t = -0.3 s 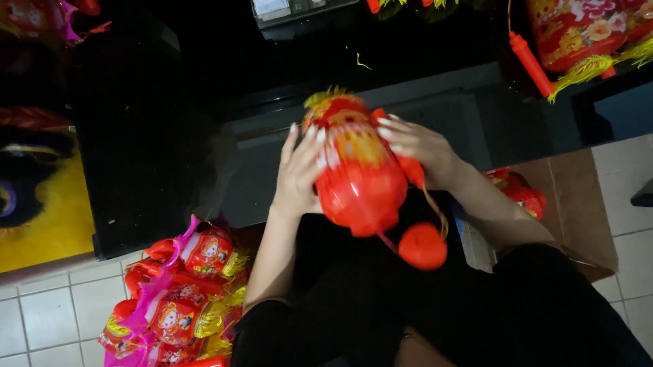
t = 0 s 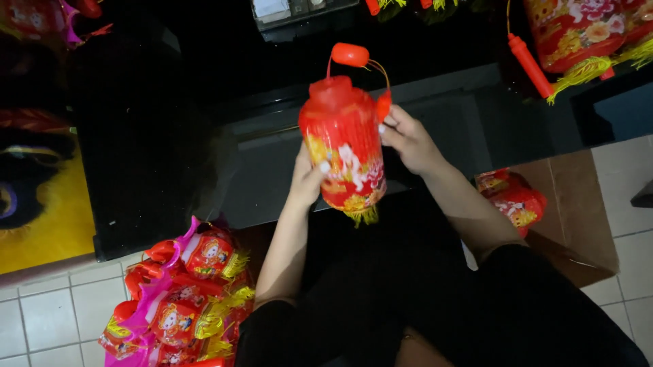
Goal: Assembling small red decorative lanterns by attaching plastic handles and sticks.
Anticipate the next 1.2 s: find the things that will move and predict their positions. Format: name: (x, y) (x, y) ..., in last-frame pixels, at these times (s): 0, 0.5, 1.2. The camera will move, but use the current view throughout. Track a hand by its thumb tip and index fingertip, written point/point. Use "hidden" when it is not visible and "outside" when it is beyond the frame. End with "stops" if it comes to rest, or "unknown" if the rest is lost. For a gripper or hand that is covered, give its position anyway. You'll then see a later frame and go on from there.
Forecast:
red cylindrical lantern with yellow tassel and stick handle: (344, 148) (329, 131) (345, 128)
left hand: (331, 164)/(331, 133) (317, 133)/(337, 120) (323, 143)/(325, 117)
right hand: (379, 129)/(371, 105) (378, 96)/(364, 120) (379, 104)/(369, 98)

